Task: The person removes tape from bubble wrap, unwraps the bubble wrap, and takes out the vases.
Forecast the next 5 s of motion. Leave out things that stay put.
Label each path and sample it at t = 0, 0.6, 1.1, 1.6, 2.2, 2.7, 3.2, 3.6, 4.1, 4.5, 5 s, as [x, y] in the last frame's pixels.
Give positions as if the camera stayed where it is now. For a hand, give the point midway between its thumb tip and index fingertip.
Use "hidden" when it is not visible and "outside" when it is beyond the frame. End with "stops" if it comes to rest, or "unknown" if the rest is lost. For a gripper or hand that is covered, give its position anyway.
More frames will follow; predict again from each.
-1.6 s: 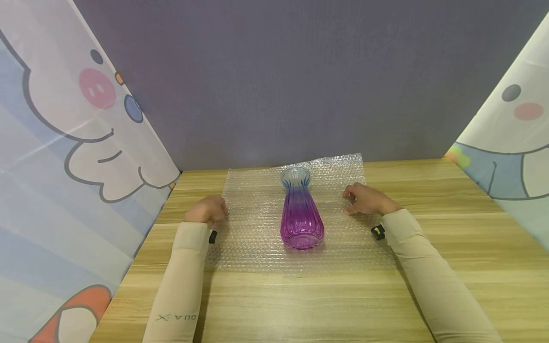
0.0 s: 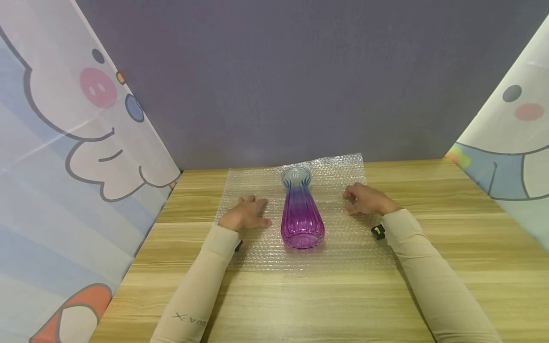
right hand: [347, 208] [347, 209] [346, 205] [328, 199] [308, 198] [302, 202] [300, 203] [301, 202] [304, 200] [307, 198] [310, 194]

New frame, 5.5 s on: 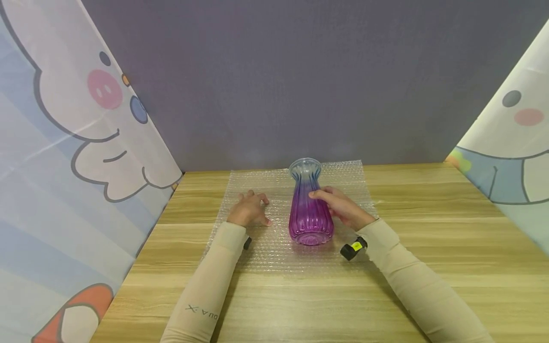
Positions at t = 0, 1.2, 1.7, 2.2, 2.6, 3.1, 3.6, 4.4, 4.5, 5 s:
purple and blue ribbed glass vase: [310, 206] [318, 194] [321, 188] [325, 184] [330, 182] [335, 178] [339, 175] [344, 173] [345, 173] [351, 170]
right hand: [313, 195] [325, 184] [330, 180] [332, 177] [337, 174] [339, 173] [343, 170] [348, 168] [349, 168] [356, 166]

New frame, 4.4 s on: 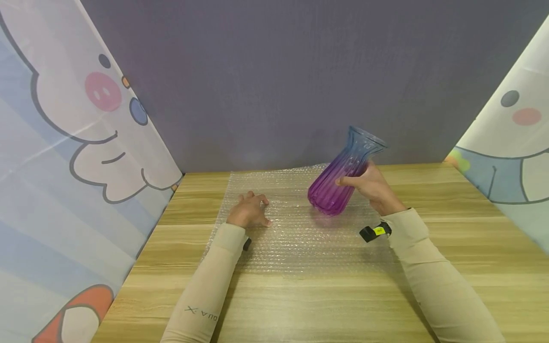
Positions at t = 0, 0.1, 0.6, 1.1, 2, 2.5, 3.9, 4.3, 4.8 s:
purple and blue ribbed glass vase: [343, 173] [345, 173] [350, 170] [355, 168] [364, 165] [369, 163] [378, 161] stops
right hand: [347, 169] [349, 168] [355, 166] [359, 167] [366, 166] [370, 165] [380, 163] [382, 163] [385, 164]

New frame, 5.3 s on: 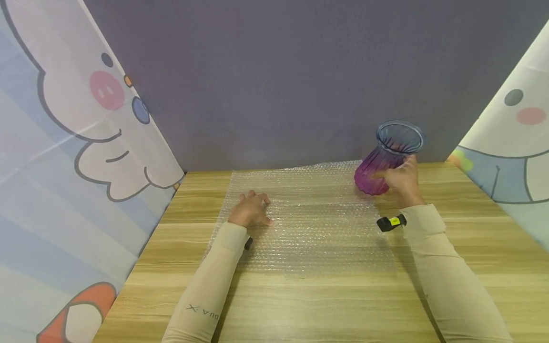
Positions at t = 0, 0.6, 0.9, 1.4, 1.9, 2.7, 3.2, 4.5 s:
purple and blue ribbed glass vase: [386, 160] [392, 159] [393, 159] stops
right hand: [388, 163] [394, 162] [397, 161] [400, 164] [404, 166] [402, 162] stops

